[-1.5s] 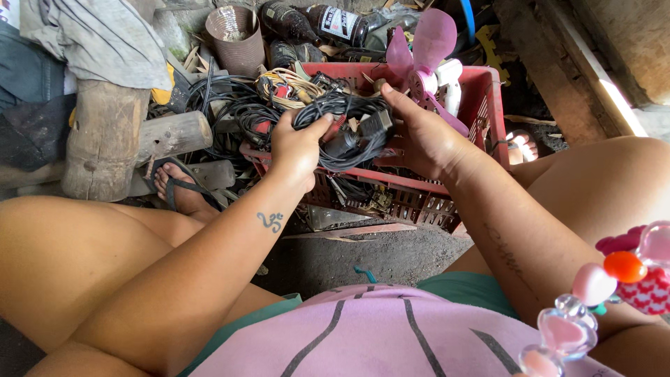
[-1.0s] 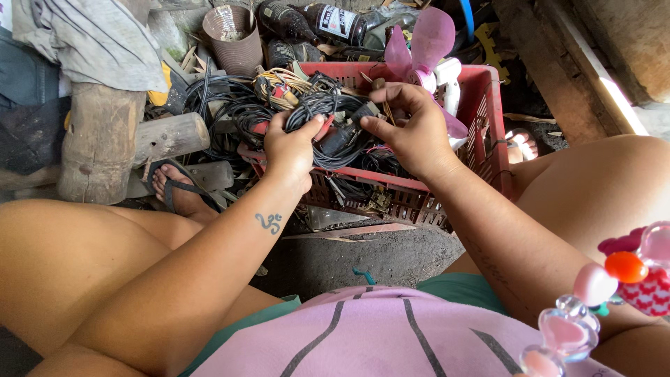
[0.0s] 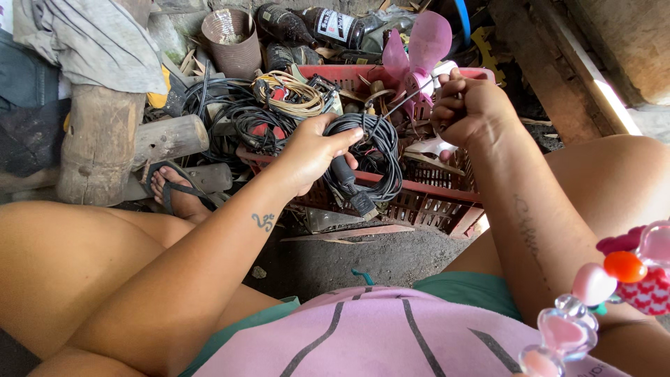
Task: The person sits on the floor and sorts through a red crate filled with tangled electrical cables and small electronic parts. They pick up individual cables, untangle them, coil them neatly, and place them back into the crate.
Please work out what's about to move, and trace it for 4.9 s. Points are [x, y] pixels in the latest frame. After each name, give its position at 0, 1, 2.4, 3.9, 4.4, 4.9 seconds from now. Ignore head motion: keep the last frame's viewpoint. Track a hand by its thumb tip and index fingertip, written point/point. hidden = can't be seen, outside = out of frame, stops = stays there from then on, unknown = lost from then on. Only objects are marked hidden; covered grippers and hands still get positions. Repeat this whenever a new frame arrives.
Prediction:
coiled black AV cable: [363, 159] [338, 151] [360, 124] [349, 168] stops
left hand: [361, 132]/[359, 133] [325, 122]/[328, 131] [324, 98]/[336, 109] [338, 129]/[331, 144] [340, 136]/[336, 145] [337, 137]/[327, 143]
right hand: [456, 72]/[445, 77] [390, 97]/[374, 100] [380, 107]/[369, 111] [378, 100]/[365, 90] [350, 129]/[341, 123] [349, 149]/[351, 139]

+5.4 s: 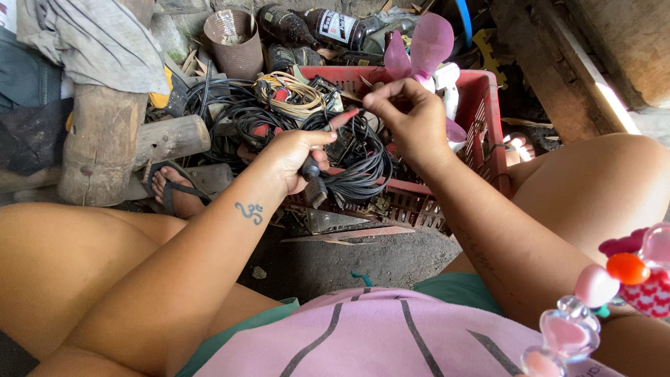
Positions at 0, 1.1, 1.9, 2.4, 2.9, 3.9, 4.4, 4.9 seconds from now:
coiled black AV cable: [351, 161] [357, 168] [343, 172] [340, 170] [351, 157] [350, 161] [355, 179] [360, 178]
left hand: [334, 135]/[327, 139] [336, 108]/[340, 146] [333, 116]/[331, 135] [339, 150]/[330, 146] [346, 135]/[339, 141] [327, 106]/[336, 140] [333, 132]/[347, 156] [353, 133]/[361, 167]
right hand: [366, 105]/[374, 102] [401, 87]/[393, 83] [362, 142]/[359, 134] [349, 141]/[360, 136] [361, 128]/[347, 144] [363, 106]/[349, 114] [356, 126]/[352, 133] [365, 108]/[362, 112]

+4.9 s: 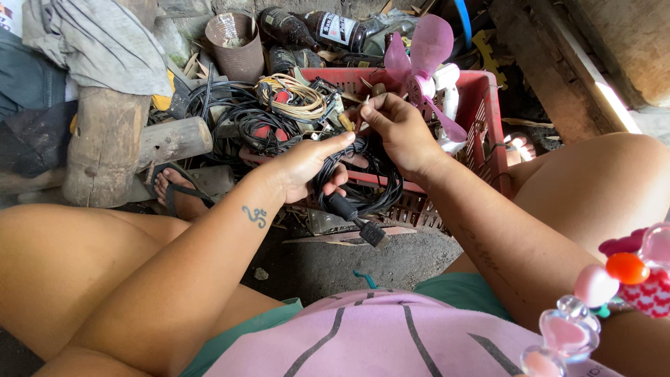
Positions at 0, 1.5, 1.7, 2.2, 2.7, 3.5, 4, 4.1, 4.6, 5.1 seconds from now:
coiled black AV cable: [360, 178] [350, 169] [333, 136] [319, 124] [286, 94] [295, 82] [322, 87] [323, 85] [320, 88] [304, 102]
left hand: [352, 133]/[361, 167] [329, 113]/[333, 141] [308, 98]/[310, 122] [286, 89]/[297, 109] [239, 72]/[267, 89] [253, 56]/[272, 87] [279, 78]/[302, 93] [276, 83]/[299, 97] [281, 88]/[303, 112] [267, 88]/[285, 115]
right hand: [364, 109]/[361, 112] [342, 143]/[336, 125] [368, 104]/[368, 95] [352, 119]/[352, 117] [326, 142]/[338, 130] [316, 168]/[322, 172] [337, 142]/[330, 147] [339, 142]/[334, 146] [364, 113]/[355, 128] [331, 143]/[320, 168]

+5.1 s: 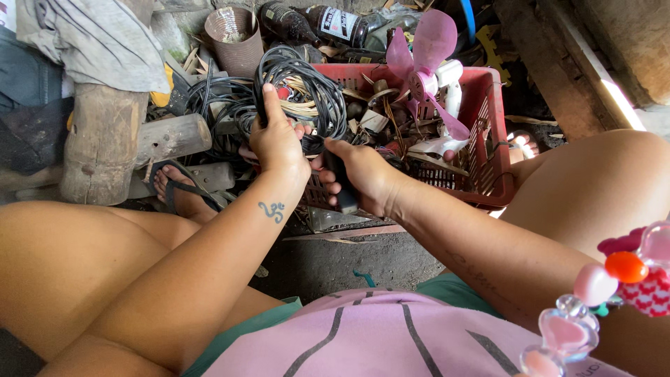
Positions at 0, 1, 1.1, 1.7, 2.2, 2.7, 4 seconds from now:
coiled black AV cable: [301, 101] [323, 121] [331, 129] [354, 149] [349, 146] stops
left hand: [264, 86]/[283, 114] [286, 96]/[292, 128] [299, 101]/[303, 133] [338, 109]/[333, 143] [328, 94]/[325, 132] [328, 95]/[325, 130] [338, 112]/[342, 121]
right hand: [329, 141]/[318, 167] [329, 133]/[330, 123] [338, 117]/[339, 112] [363, 95]/[360, 105] [371, 87]/[364, 120] [368, 93]/[360, 120] [365, 95]/[356, 127]

